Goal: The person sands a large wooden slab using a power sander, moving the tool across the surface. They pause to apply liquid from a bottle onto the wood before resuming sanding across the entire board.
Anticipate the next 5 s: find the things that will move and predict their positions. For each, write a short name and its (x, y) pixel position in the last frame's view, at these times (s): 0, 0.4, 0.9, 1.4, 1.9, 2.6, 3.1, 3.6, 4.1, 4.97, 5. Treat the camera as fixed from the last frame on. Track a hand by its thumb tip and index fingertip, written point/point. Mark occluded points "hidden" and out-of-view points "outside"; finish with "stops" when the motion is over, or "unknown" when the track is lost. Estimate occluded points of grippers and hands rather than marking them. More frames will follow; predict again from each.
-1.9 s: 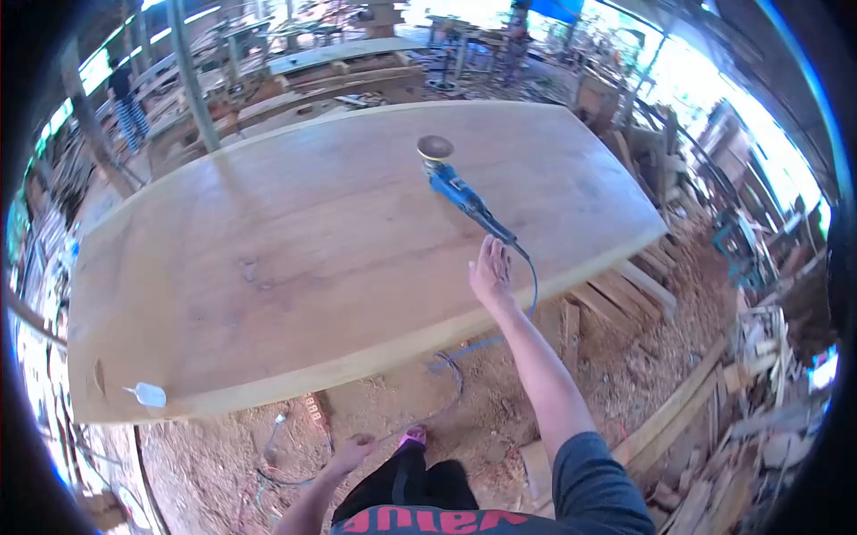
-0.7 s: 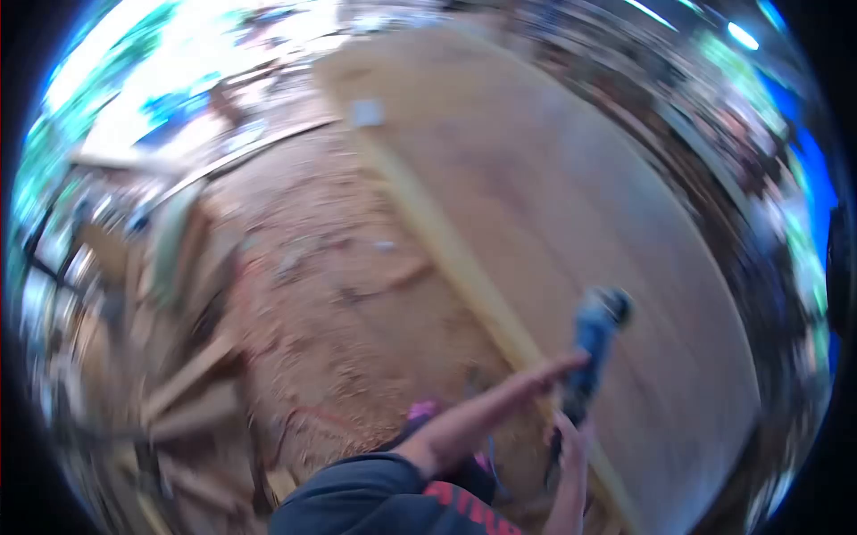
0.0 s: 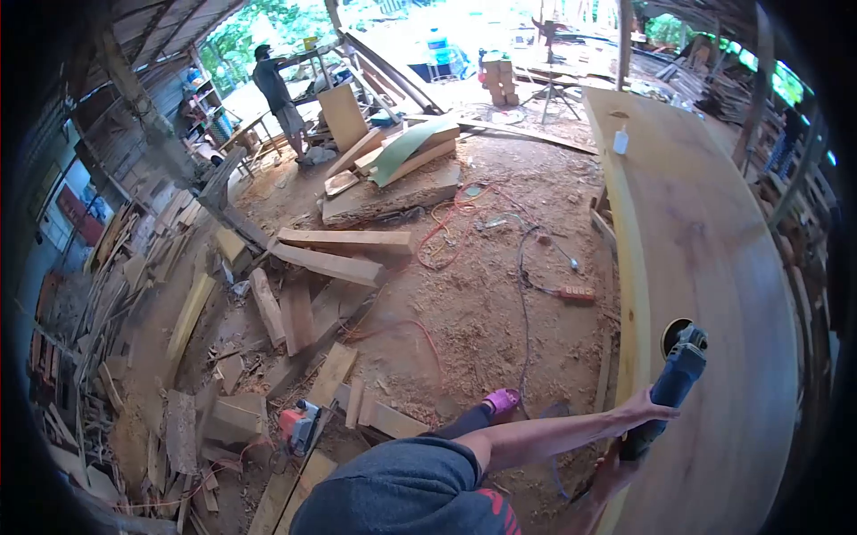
blue corded power sander: (674, 383) outside (681, 451) (722, 331) outside (703, 442) (714, 524) hidden outside hidden hidden
left hand: (676, 412)/(669, 397) outside (678, 482)/(674, 465) (729, 356)/(721, 345) outside (692, 469)/(687, 461) outside/(695, 534) unknown
right hand: (623, 435)/(632, 437) outside (628, 490)/(634, 486) (680, 385)/(680, 393) outside (647, 494)/(657, 494) outside outside outside outside outside

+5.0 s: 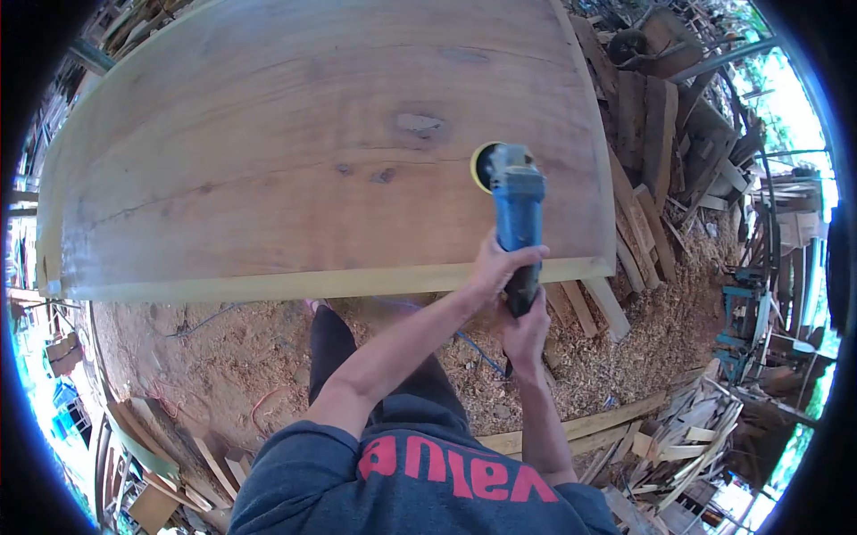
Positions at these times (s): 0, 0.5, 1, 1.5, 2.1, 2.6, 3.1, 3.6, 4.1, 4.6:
blue corded power sander: (518, 219) (404, 268) (231, 221) (391, 208) (356, 174) (516, 151) (468, 138) (255, 149) (435, 102) (579, 154)
left hand: (544, 249)/(525, 235) (433, 299)/(420, 278) (245, 230)/(253, 227) (422, 223)/(409, 219) (384, 180)/(373, 181) (547, 167)/(529, 162) (499, 151)/(483, 148) (274, 148)/(273, 151) (467, 113)/(456, 117) (602, 173)/(584, 166)
right hand: (502, 300)/(519, 293) (422, 349)/(441, 333) (269, 291)/(281, 270) (418, 293)/(435, 273) (397, 250)/(412, 228) (519, 231)/(535, 221) (476, 222)/(494, 210) (295, 217)/(307, 194) (452, 184)/(468, 173) (569, 226)/(582, 219)

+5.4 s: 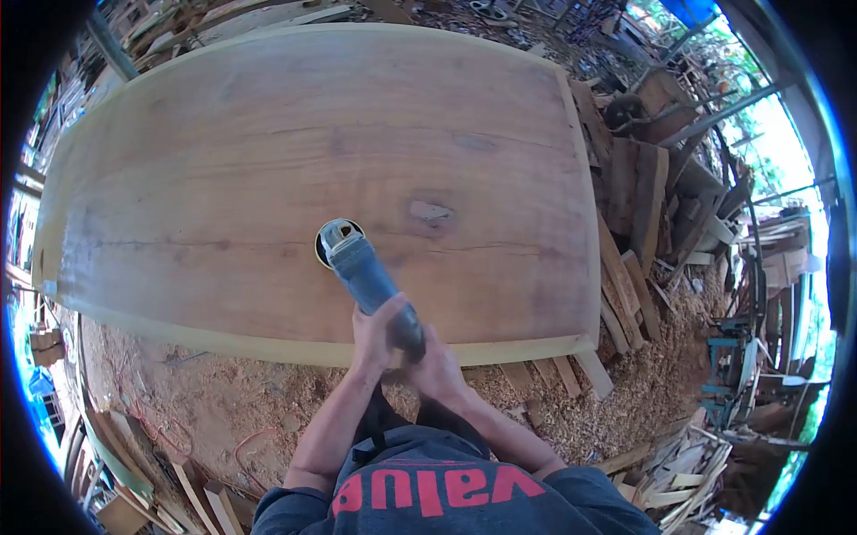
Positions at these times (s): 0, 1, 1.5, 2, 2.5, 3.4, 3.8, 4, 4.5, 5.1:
blue corded power sander: (367, 280) (604, 227) (607, 327) (602, 341) (602, 232) (587, 334) (579, 231) (577, 238) (552, 361) (543, 236)
left hand: (400, 296)/(390, 291) (623, 242)/(609, 238) (624, 347)/(611, 337) (620, 361)/(607, 352) (623, 245)/(609, 243) (609, 357)/(596, 349) (601, 250)/(589, 248) (598, 255)/(585, 253) (574, 388)/(559, 375) (566, 255)/(554, 253)
right hand: (406, 356)/(419, 333) (593, 281)/(601, 277) (586, 383)/(596, 376) (586, 397)/(597, 387) (594, 285)/(601, 279) (577, 392)/(588, 382) (572, 293)/(581, 286) (569, 298)/(578, 293) (529, 421)/(542, 412) (530, 301)/(543, 297)

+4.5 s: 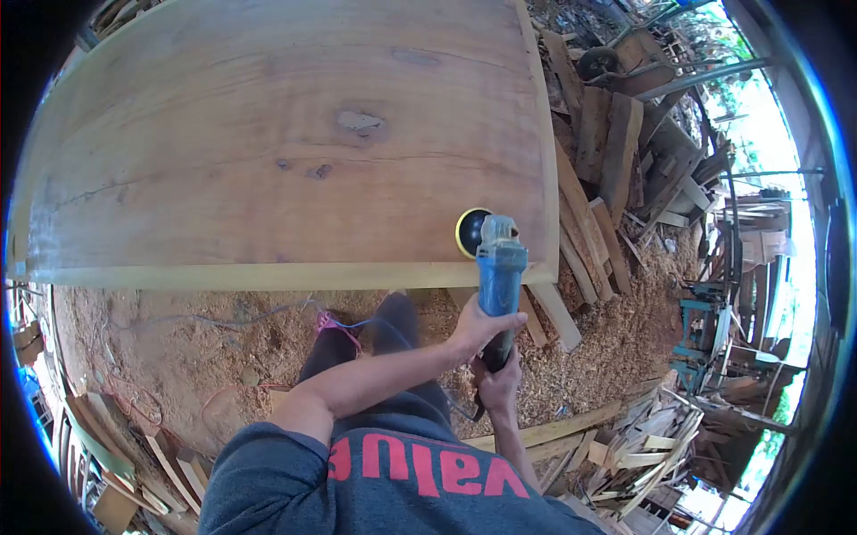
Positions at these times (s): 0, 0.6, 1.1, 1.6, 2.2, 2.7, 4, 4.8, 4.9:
blue corded power sander: (499, 285) (484, 142) (468, 180) (421, 290) (410, 103) (369, 234) (323, 234) (305, 255) (354, 259)
left hand: (525, 315)/(509, 302) (510, 159)/(497, 160) (493, 202)/(479, 197) (443, 324)/(431, 309) (433, 115)/(424, 120) (390, 264)/(384, 259) (333, 262)/(334, 255) (328, 280)/(324, 269) (376, 279)/(375, 267)
right hand: (475, 357)/(492, 348) (470, 213)/(487, 210) (452, 258)/(471, 253) (408, 368)/(429, 359) (400, 176)/(418, 176) (357, 319)/(381, 312) (310, 320)/(335, 311) (336, 338)/(352, 324) (382, 341)/(398, 324)

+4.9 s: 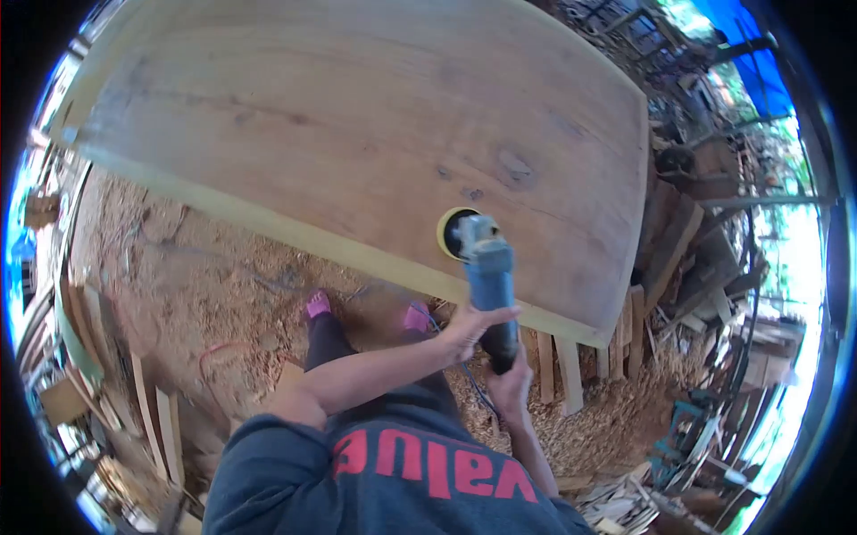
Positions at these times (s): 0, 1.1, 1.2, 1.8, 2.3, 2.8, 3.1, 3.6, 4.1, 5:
blue corded power sander: (490, 285) (284, 191) (317, 206) (472, 278) (235, 192) (415, 229) (515, 279) (299, 133) (336, 134) (376, 120)
left hand: (517, 310)/(506, 297) (296, 187)/(305, 189) (331, 206)/(337, 205) (501, 297)/(500, 288) (237, 190)/(259, 189) (442, 247)/(446, 242) (541, 302)/(536, 296) (312, 134)/(327, 139) (352, 136)/(367, 145) (394, 121)/(405, 133)
right hand: (487, 360)/(505, 350) (340, 257)/(349, 234) (372, 276)/(382, 253) (512, 345)/(522, 326) (293, 247)/(299, 219) (453, 309)/(467, 286) (528, 353)/(538, 334) (331, 211)/(349, 184) (360, 214)/(379, 195) (396, 203)/(414, 180)

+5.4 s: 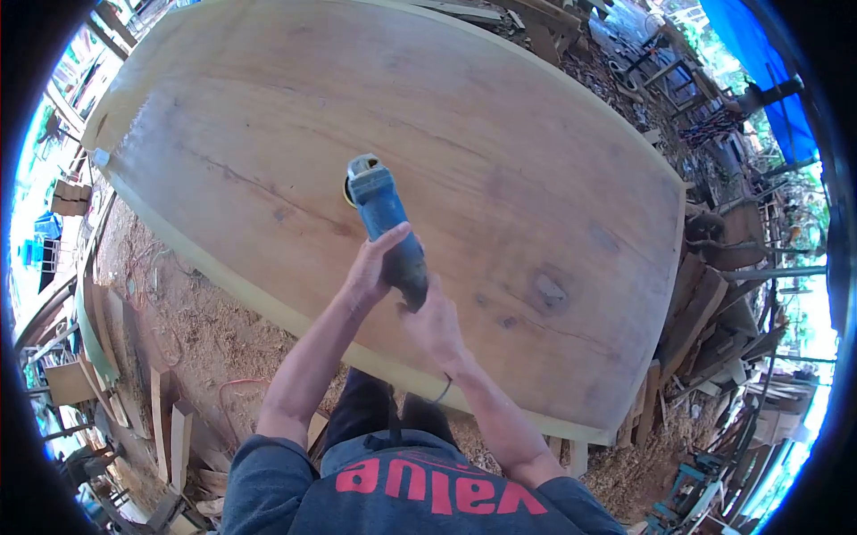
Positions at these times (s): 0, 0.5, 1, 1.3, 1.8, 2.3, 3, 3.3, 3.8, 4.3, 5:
blue corded power sander: (384, 219) (535, 396) (540, 269) (548, 301) (539, 438) (596, 308) (565, 451) (601, 421) (611, 415) (604, 427) (614, 443)
left hand: (403, 225)/(409, 231) (553, 419)/(545, 413) (547, 280)/(539, 282) (561, 322)/(553, 323) (549, 466)/(547, 456) (609, 321)/(599, 322) (573, 480)/(569, 466) (602, 447)/(596, 435) (612, 439)/(607, 426) (611, 449)/(603, 441) (620, 467)/(615, 456)
right hand: (402, 305)/(421, 283) (517, 456)/(535, 443) (508, 340)/(531, 328) (509, 381)/(531, 367) (515, 493)/(532, 483) (561, 368)/(580, 360) (530, 498)/(546, 491) (560, 466)/(575, 461) (562, 469)/(568, 462) (556, 472)/(562, 468) (574, 483)/(580, 482)

